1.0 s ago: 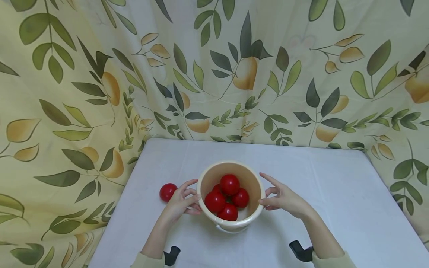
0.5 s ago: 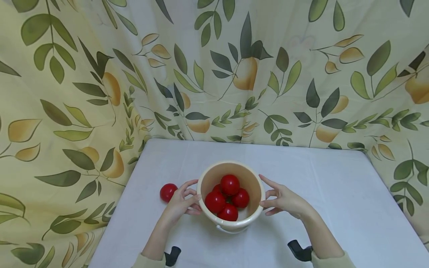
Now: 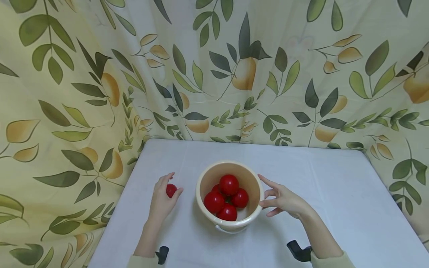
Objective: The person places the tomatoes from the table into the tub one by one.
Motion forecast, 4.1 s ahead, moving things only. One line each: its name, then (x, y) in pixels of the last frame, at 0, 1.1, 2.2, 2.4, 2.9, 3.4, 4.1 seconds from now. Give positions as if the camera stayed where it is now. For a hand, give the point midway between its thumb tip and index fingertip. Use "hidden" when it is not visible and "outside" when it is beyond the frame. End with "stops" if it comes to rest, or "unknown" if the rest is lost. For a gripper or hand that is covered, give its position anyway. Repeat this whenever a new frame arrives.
red tomato: (170, 191) (169, 193) (177, 174) (184, 167) (218, 179) (239, 198) (243, 207)
left hand: (187, 181) (175, 195) (185, 174) (192, 168) (227, 179) (247, 197) (251, 208)

